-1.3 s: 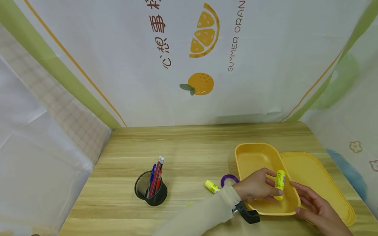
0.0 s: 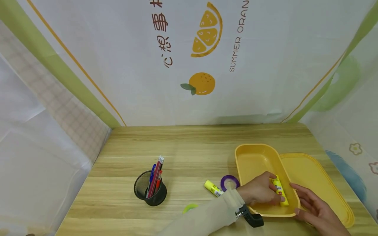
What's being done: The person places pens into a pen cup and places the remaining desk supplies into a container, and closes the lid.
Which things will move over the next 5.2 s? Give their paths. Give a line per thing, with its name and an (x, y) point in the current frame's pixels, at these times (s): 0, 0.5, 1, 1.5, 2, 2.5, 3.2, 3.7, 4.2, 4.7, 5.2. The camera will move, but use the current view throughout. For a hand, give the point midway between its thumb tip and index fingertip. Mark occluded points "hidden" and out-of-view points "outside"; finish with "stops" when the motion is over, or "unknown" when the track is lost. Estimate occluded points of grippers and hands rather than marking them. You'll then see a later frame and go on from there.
left hand: (278, 191) (282, 183) (273, 175) (249, 170) (230, 170) (214, 177) (202, 197) (193, 204) (193, 214) (192, 219) (194, 222)

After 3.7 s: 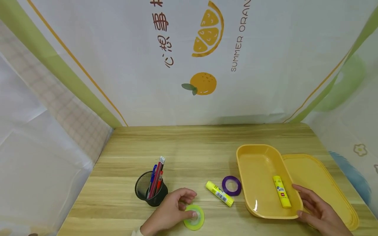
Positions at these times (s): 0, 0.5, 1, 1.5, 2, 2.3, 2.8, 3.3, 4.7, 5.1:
green tape roll: (194, 217) (193, 217) (193, 219) (193, 220) (193, 217) (195, 215) (202, 203) (206, 199) (227, 186) (237, 183)
left hand: (194, 205) (194, 214) (193, 220) (195, 222) (195, 218) (196, 215) (202, 204) (207, 198) (229, 186) (238, 183)

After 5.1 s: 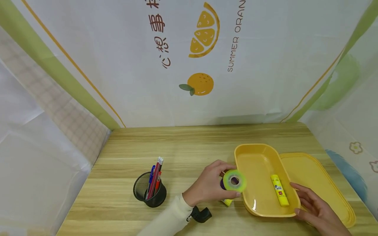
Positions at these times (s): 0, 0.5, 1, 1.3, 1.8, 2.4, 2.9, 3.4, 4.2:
green tape roll: (234, 182) (247, 179) (259, 178) (264, 178) (264, 175) (262, 175) (257, 176) (255, 181) (255, 181)
left hand: (236, 183) (249, 180) (260, 179) (265, 179) (264, 175) (262, 174) (263, 175) (262, 172) (265, 172)

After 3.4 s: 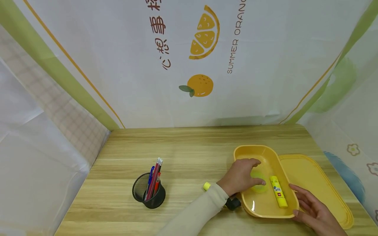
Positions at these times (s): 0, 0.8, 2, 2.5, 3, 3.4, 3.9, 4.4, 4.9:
yellow glue stick: (208, 187) (208, 187) (208, 187) (208, 187) (219, 197) (218, 198) (218, 197) (222, 193) (223, 186)
left hand: (261, 174) (264, 173) (233, 172) (224, 184) (216, 195) (213, 198) (212, 198) (214, 195) (216, 190)

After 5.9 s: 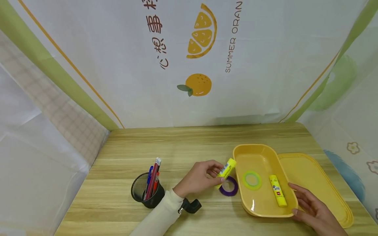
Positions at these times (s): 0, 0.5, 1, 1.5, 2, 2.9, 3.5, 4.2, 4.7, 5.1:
yellow glue stick: (224, 173) (230, 165) (238, 161) (248, 160) (257, 160) (264, 161) (265, 164) (264, 167) stops
left hand: (222, 176) (228, 166) (236, 163) (247, 162) (257, 162) (263, 163) (263, 165) (263, 166) (267, 162) (267, 160)

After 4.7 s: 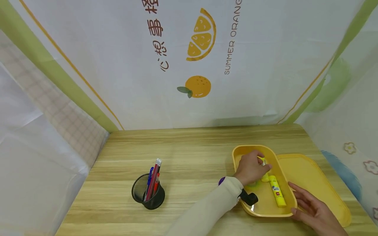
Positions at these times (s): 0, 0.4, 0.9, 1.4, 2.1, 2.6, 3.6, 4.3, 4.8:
left hand: (266, 162) (266, 160) (259, 154) (246, 156) (230, 165) (227, 175) (229, 187) stops

